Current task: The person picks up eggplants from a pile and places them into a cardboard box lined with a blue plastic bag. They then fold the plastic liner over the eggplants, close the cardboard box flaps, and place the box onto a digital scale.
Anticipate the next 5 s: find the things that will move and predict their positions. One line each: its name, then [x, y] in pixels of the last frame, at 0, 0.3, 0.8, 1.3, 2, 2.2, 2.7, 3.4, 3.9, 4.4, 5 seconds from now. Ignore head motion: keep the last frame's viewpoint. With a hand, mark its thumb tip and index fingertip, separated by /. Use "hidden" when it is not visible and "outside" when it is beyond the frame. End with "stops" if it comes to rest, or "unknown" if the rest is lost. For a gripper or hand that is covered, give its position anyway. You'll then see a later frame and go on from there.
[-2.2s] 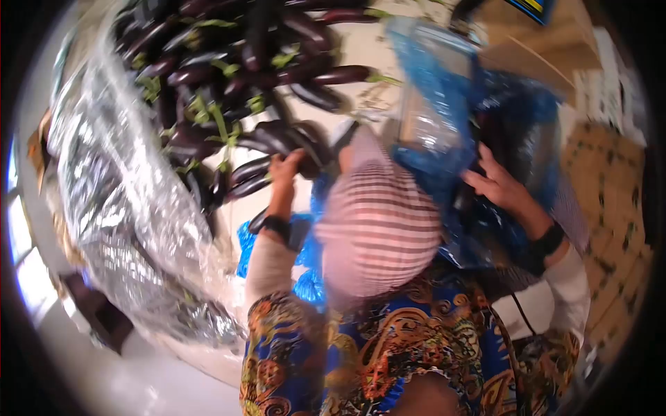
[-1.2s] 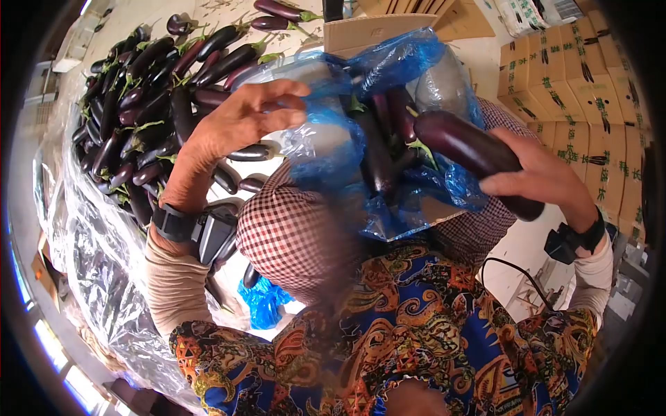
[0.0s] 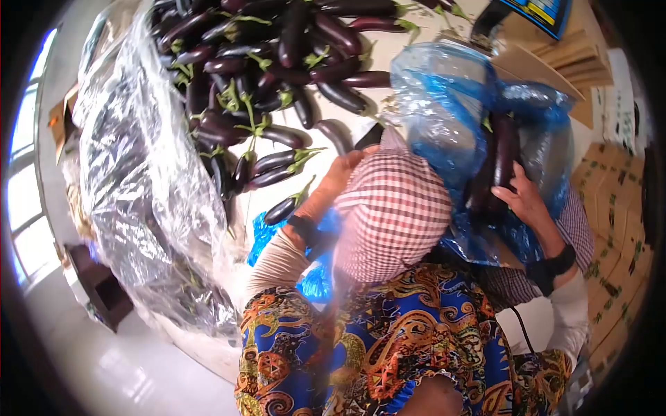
glossy black eggplant: [341, 96] [341, 96] [354, 99] [314, 60] [534, 182] [536, 184] [550, 175] [550, 176] [550, 176] [534, 186] [563, 190]
blue plastic liner bag: [479, 151] [479, 151] [479, 151] [495, 157] [503, 160] [498, 156] stops
left hand: [369, 167]/[367, 158] [324, 176]/[326, 170] [352, 113]/[361, 98] [291, 51]/[284, 29] [546, 152]/[534, 144] [534, 165]/[532, 141] [520, 204]/[543, 190] [510, 159]/[518, 149] [510, 162]/[528, 148] [512, 162]/[530, 154] [510, 156]/[542, 153]
right hand: [497, 190]/[507, 161] [520, 198]/[521, 182] [530, 203]/[530, 184] [519, 246]/[519, 229] [533, 251]/[530, 247] [529, 252]/[526, 247] [558, 237]/[556, 227] [573, 180]/[572, 168] [563, 182]/[564, 169] [568, 173]/[568, 159] [572, 170]/[571, 158]

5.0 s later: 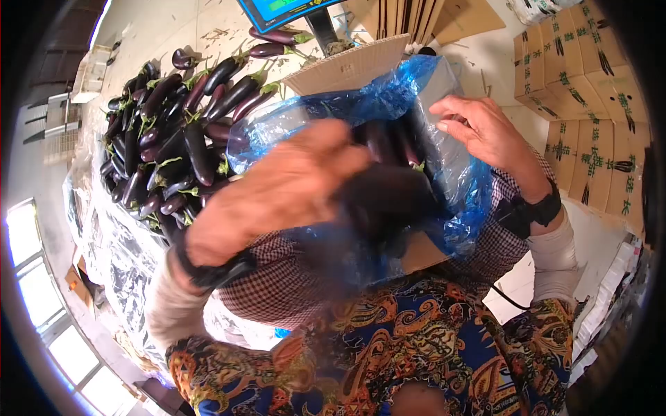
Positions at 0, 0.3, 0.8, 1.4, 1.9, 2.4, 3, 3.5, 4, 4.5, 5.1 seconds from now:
glossy black eggplant: [385, 198] [192, 182] [262, 232] [239, 219] [239, 219] hidden hidden hidden hidden hidden hidden
reddish-purple eggplant: hidden hidden [265, 158] [265, 158] [264, 170] [280, 141] [411, 124] [402, 114] [400, 116] [404, 127] [404, 127]
blue plastic liner bag: [375, 166] [355, 176] [364, 169] [376, 161] [376, 161] [376, 161] [376, 161] [376, 161] [376, 161] [372, 170] [380, 174]
left hand: [328, 195]/[359, 166] [203, 229]/[191, 200] [274, 247]/[260, 237] [261, 200]/[242, 185] [275, 180]/[260, 177] [294, 171]/[289, 110] [399, 158]/[422, 145] [414, 162]/[427, 155] [401, 168]/[416, 155] [283, 115]/[267, 99] [344, 158]/[351, 159]
right hand: [447, 126]/[442, 112] [402, 118]/[389, 106] [344, 66]/[351, 60] [359, 144]/[355, 134] [413, 203]/[410, 158] [431, 226]/[428, 184] [443, 246]/[439, 223] [431, 199]/[427, 189] [429, 192]/[424, 186] [432, 92]/[434, 60] [373, 185]/[373, 178]

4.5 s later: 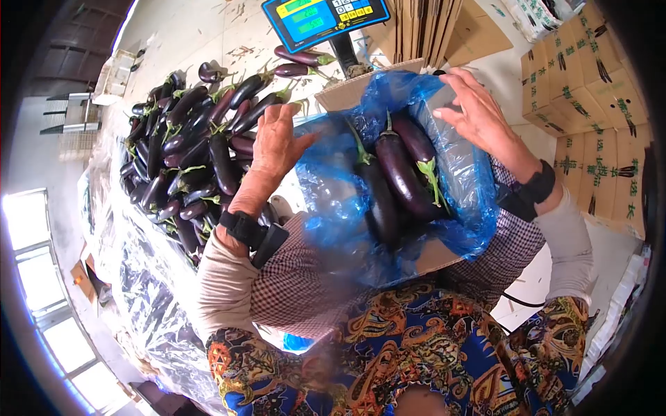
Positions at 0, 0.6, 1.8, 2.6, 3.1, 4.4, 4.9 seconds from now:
blue plastic liner bag: [390, 182] [397, 184] [420, 177] [410, 175] [410, 186] [396, 215] [366, 198]
left hand: [312, 129]/[299, 114] [371, 163]/[376, 164] [369, 196]/[378, 172] [360, 196]/[367, 173] [351, 191]/[360, 169] [329, 197]/[334, 167] [350, 264]/[362, 236]
right hand: [443, 111]/[444, 83] [392, 193]/[392, 187] [452, 57]/[452, 61] [435, 51]/[444, 58] [427, 113]/[426, 110] [473, 235]/[462, 184] [390, 224]/[376, 186]

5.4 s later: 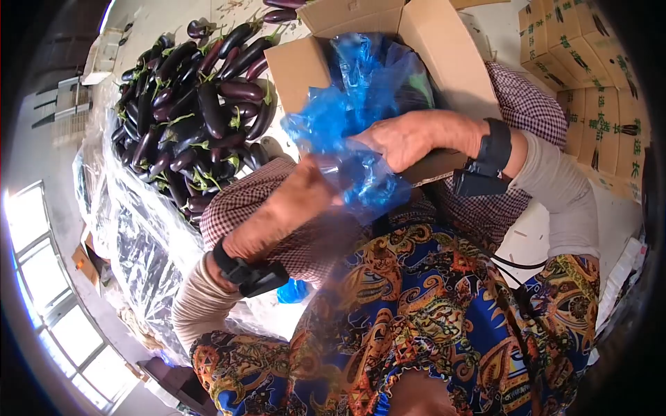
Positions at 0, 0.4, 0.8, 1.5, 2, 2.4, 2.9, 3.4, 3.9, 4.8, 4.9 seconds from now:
blue plastic liner bag: [359, 125] [363, 113] [370, 100] [383, 94] [392, 96] [395, 98] [398, 100] [400, 106] stops
left hand: [344, 189]/[354, 173] [347, 188]/[348, 180] [339, 126]/[344, 115] [363, 115]/[364, 107] [375, 132]/[385, 122] [380, 115]/[384, 106] [383, 120]/[405, 100] [392, 125]/[416, 105] [396, 127]/[421, 114] [393, 111]/[405, 91] [395, 113]/[407, 90]
right hand: [377, 172]/[356, 158] [348, 138]/[335, 137] [369, 128]/[358, 132] [400, 145]/[387, 123] [411, 147]/[410, 145] [415, 143]/[410, 131] [417, 83]/[417, 79] [375, 46]/[378, 46] [383, 55]/[388, 40] [427, 108]/[414, 76] [428, 116]/[416, 71]

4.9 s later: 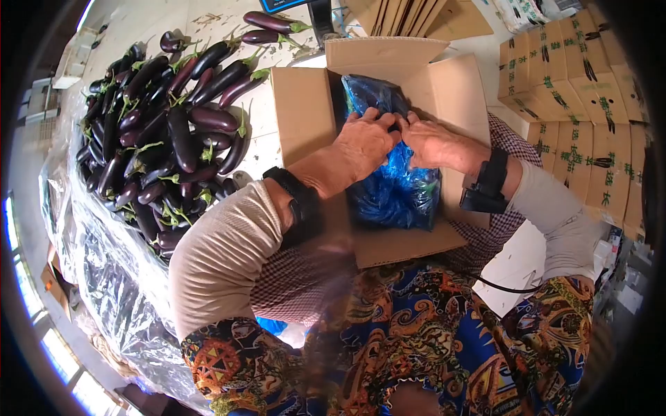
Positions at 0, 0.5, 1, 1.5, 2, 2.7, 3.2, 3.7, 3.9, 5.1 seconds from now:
blue plastic liner bag: [390, 156] [390, 156] [393, 158] [393, 159] [390, 155] [395, 156] [395, 156] [403, 143] [402, 143] [442, 152]
left hand: [382, 162]/[395, 139] [379, 164]/[398, 131] [378, 163]/[383, 115] [369, 157]/[378, 113] [372, 154]/[378, 114] [351, 115]/[351, 89] [369, 142]/[372, 124] [366, 89]/[373, 88] [396, 79]/[402, 82] [420, 233]/[445, 195]
right hand: [412, 163]/[403, 117] [420, 154]/[416, 131] [404, 131]/[393, 109] [398, 144]/[387, 100] [405, 137]/[400, 108] [473, 118]/[466, 105] [433, 190]/[434, 175] [449, 146]/[446, 144] [461, 147]/[452, 126] [468, 186]/[455, 164]

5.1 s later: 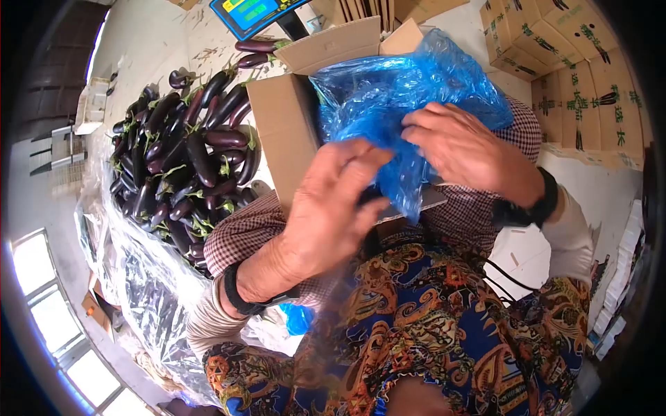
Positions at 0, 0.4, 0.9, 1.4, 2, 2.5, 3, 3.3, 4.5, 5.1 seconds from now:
curved purple eggplant: [250, 164] [250, 164] [250, 164] [250, 164] [250, 164] [250, 164] [250, 164] [250, 164] [198, 157] [262, 174]
blue plastic liner bag: [401, 120] [392, 116] [405, 135] [392, 141] [384, 150] [382, 162] stops
left hand: [376, 200]/[386, 154] [316, 116]/[319, 110] [275, 103]/[274, 68] [283, 187]/[292, 177] [242, 189]/[251, 178] [245, 152]/[251, 141] [270, 199]/[274, 195] [294, 234]/[294, 228] [202, 172]/[204, 158] [260, 138]/[255, 126]
right hand: [431, 146]/[405, 126] [414, 128]/[389, 94] [471, 238]/[475, 226] [458, 254]/[449, 246] [445, 237]/[429, 222] [416, 169]/[410, 166] [376, 104]/[381, 102] [371, 102]/[378, 103] [260, 139]/[268, 132] [334, 143]/[331, 131]

